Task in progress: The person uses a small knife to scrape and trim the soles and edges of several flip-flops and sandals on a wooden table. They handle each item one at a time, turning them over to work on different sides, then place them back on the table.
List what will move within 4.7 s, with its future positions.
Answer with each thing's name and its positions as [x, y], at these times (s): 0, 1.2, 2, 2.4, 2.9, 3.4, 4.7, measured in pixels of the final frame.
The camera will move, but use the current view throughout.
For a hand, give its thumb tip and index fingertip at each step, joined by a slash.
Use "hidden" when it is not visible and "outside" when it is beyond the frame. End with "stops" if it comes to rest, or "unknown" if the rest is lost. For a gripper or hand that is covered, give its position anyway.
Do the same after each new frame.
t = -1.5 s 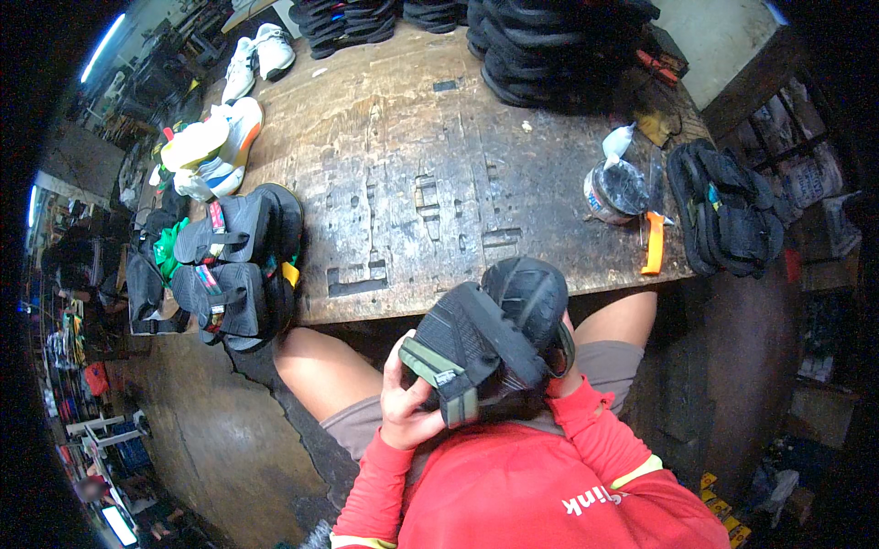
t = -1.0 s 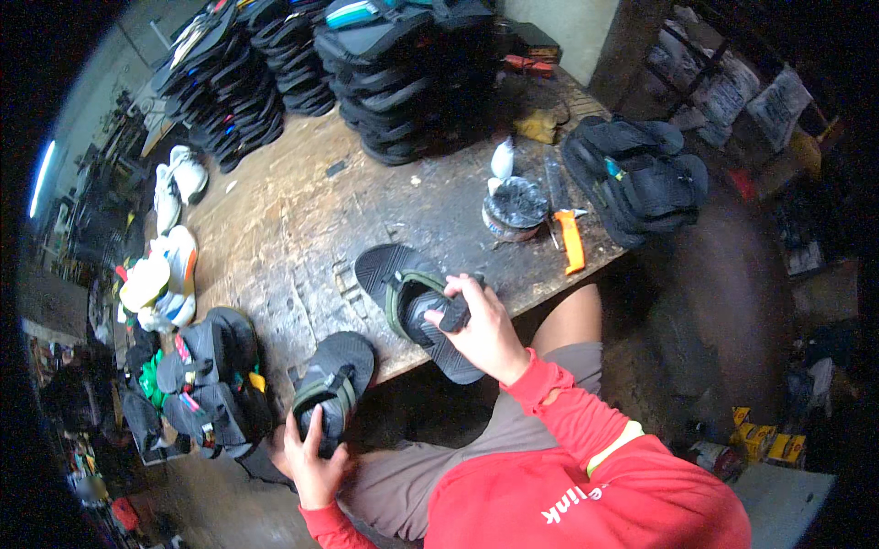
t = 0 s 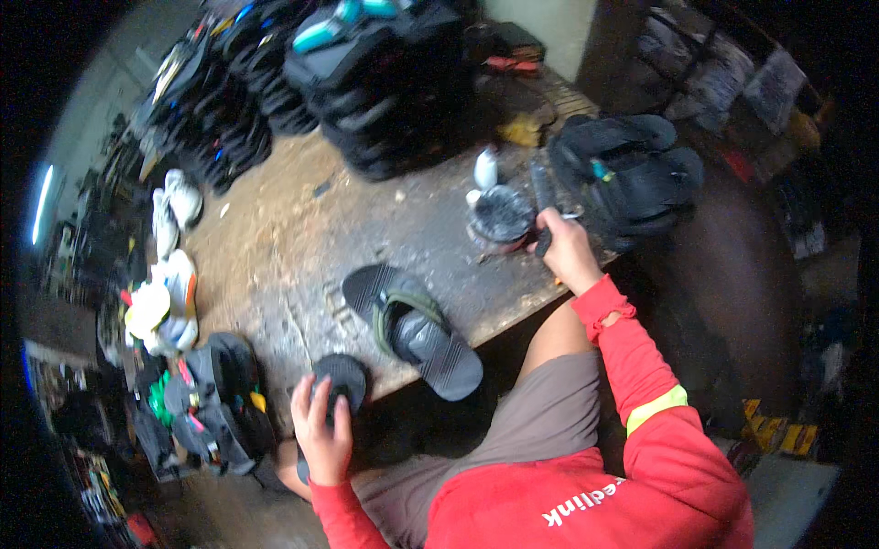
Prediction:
black flip-flop with green straps: [334, 401] [359, 455] [361, 464] [364, 463] stops
small knife with black wrapped handle: [547, 239] [441, 442] [429, 451] [424, 454] [440, 447] [429, 451] [442, 425]
small metal thread snips: hidden [395, 446] [392, 453] [390, 457] [401, 444] [394, 455] [404, 419]
left hand: [337, 402]/[326, 381] [385, 460]/[356, 426] [383, 470]/[355, 437] [382, 467]/[356, 437] [388, 471]/[359, 439] [389, 472]/[360, 436] [392, 467]/[365, 433]
right hand: [532, 238]/[543, 222] [417, 467]/[401, 433] unknown

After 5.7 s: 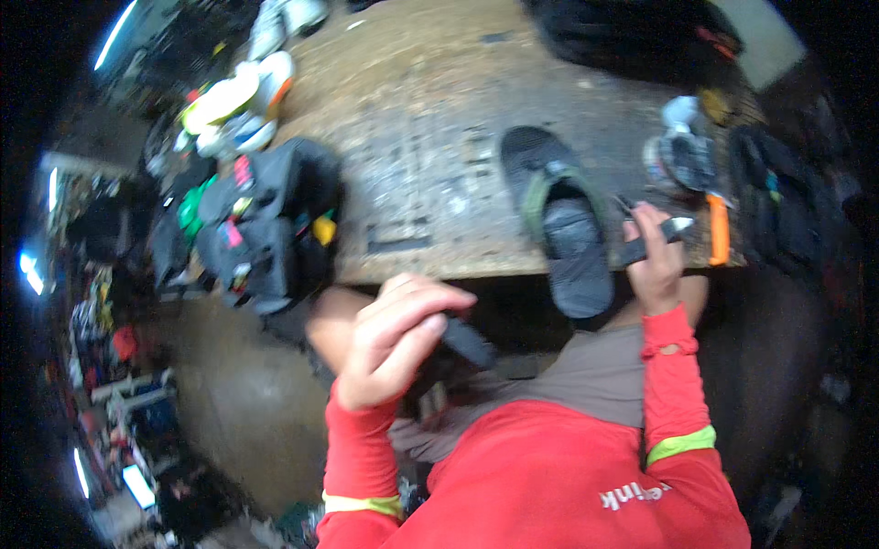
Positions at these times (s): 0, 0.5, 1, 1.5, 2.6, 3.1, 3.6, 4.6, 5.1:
black flip-flop with green straps: [446, 360] [423, 268] [418, 283] [444, 287] [473, 346] [479, 348] [477, 350] [483, 351] [488, 351]
small knife with black wrapped handle: [651, 240] [744, 126] [771, 132] [804, 141] [599, 363] [593, 374] [586, 378] [604, 422] [629, 419]
small metal thread snips: [625, 207] [638, 222] stops
reddish sanding block: hidden hidden hidden [778, 137] [547, 353] [537, 356] [529, 348] [556, 385] [570, 386]
left hand: [436, 325]/[457, 302] [457, 293]/[403, 206] [452, 287]/[414, 209] [476, 308]/[432, 223] [497, 357]/[478, 302] [513, 371]/[498, 315] [508, 374]/[495, 320] stops
right hand: [633, 225]/[639, 207] [723, 111]/[734, 117] [669, 98]/[687, 83] [792, 141]/[778, 116] [552, 367]/[563, 339] [542, 362]/[555, 343] [536, 368]/[549, 353] [531, 403]/[525, 390] [560, 414]/[579, 410]

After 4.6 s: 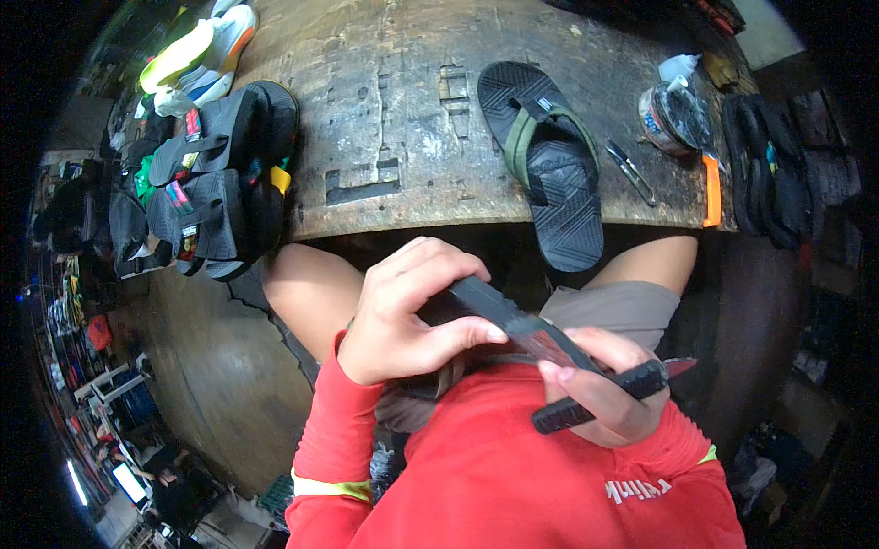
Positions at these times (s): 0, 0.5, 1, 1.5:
black flip-flop with green straps: [464, 310] [469, 310] [406, 273] [376, 176]
small knife with black wrapped handle: [611, 394] [640, 391] [645, 181] [633, 122]
reddish sanding block: [555, 350] [571, 352] [607, 157] [592, 100]
left hand: [501, 338]/[484, 280] [499, 337]/[481, 275] [412, 217]/[383, 169] [382, 231]/[348, 202]
right hand: [523, 371]/[521, 358] [558, 384]/[586, 381] [615, 174]/[625, 162] [606, 116]/[612, 102]

